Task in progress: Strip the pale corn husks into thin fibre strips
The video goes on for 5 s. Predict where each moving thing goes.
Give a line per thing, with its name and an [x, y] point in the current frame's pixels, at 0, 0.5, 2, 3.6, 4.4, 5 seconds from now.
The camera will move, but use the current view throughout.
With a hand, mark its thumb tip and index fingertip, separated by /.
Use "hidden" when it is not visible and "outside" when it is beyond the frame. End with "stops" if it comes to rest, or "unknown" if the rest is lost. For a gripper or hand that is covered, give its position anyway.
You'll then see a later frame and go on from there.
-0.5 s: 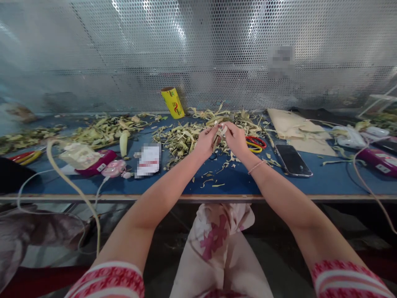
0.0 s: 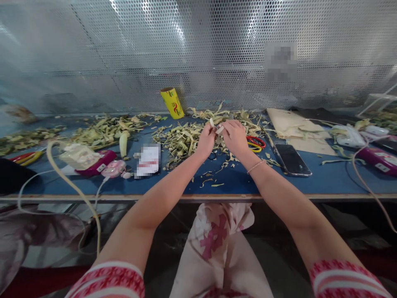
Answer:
right hand: [223, 128]/[217, 129] [219, 130]/[216, 133] [235, 114]/[228, 126] [222, 129]/[224, 133] [221, 129]/[223, 130] [226, 118]/[226, 129]

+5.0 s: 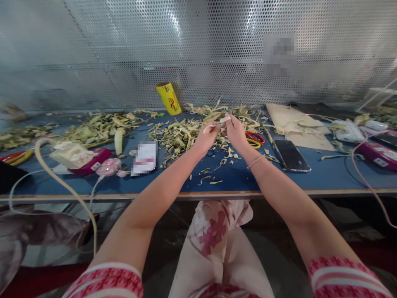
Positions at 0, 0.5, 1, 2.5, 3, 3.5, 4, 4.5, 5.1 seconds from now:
pale corn husk strip: [217, 124] [215, 129] [213, 130] [216, 125] [214, 129] [213, 133] [217, 130] [226, 133] [226, 136]
left hand: [223, 123]/[219, 129] [225, 123]/[221, 132] [218, 119]/[216, 129] [217, 116]/[218, 125] [227, 128]/[222, 132] [223, 130]/[222, 132] [219, 125]/[216, 129] [222, 125]/[219, 129] [225, 132]/[226, 138]
right hand: [224, 114]/[224, 125] [230, 108]/[228, 124] [226, 111]/[227, 123] unknown

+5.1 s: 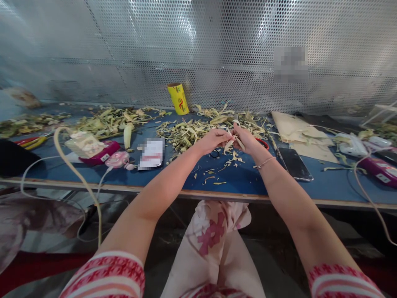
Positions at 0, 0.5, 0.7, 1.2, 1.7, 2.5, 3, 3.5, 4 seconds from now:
pale corn husk strip: [233, 140] [234, 136] [234, 135] [224, 125] [224, 124] [226, 131] [227, 129] [226, 128] [224, 130]
left hand: [233, 136]/[232, 141] [233, 137]/[230, 141] [232, 137]/[230, 140] [223, 128]/[221, 131] [222, 128]/[220, 131] [227, 135]/[228, 136] [226, 132]/[224, 137] [224, 132]/[220, 137] [228, 139]/[224, 142]
right hand: [233, 119]/[232, 136] [227, 127]/[230, 135] [231, 126]/[229, 134] [239, 123]/[241, 118] [221, 138]/[217, 139] [228, 130]/[226, 132] [229, 124]/[228, 135] [228, 130]/[229, 133] [223, 131]/[224, 133]

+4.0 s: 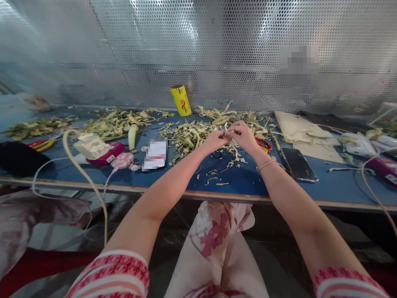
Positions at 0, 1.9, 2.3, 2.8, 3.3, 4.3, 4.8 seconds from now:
pale corn husk strip: [226, 130] [230, 138] [228, 134] stops
left hand: [230, 140]/[227, 142] [232, 129]/[227, 141] [228, 128]/[223, 138] [228, 130]/[222, 138] [225, 125]/[221, 135] [226, 129]/[224, 132] [227, 132]/[225, 133]

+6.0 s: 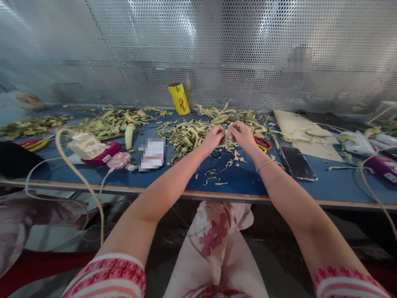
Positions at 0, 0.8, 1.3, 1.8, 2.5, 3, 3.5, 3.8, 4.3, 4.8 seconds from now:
pale corn husk strip: [226, 134] [225, 131] [226, 126] [227, 128] [230, 127] [228, 127] [225, 126] stops
left hand: [227, 131]/[224, 133] [222, 124]/[217, 127] unknown
right hand: [226, 126]/[231, 131] [230, 118]/[233, 126] [239, 113]/[241, 120] [230, 120]/[232, 132] [227, 128]/[228, 130] [226, 130]/[227, 131] [227, 128]/[228, 132] [229, 125]/[231, 129] [223, 126]/[227, 129] [226, 125]/[230, 128]

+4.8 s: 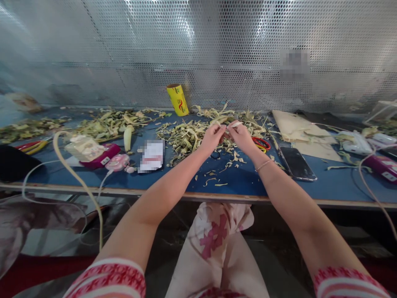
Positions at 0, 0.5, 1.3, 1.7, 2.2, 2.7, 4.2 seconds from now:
pale corn husk strip: [223, 125] [224, 125] [219, 126] [225, 134] [230, 140] [226, 140] [224, 132]
left hand: [228, 122]/[224, 134] [229, 129]/[226, 140] [224, 122]/[224, 129] [228, 128]/[231, 129] [228, 142]/[235, 139] [231, 132]/[228, 139] [222, 127]/[221, 130]
right hand: [224, 125]/[229, 129] [230, 127]/[231, 129] [228, 125]/[232, 128] [231, 126]/[234, 130] [228, 127]/[233, 132] [229, 131]/[232, 132] [226, 136]/[225, 139]

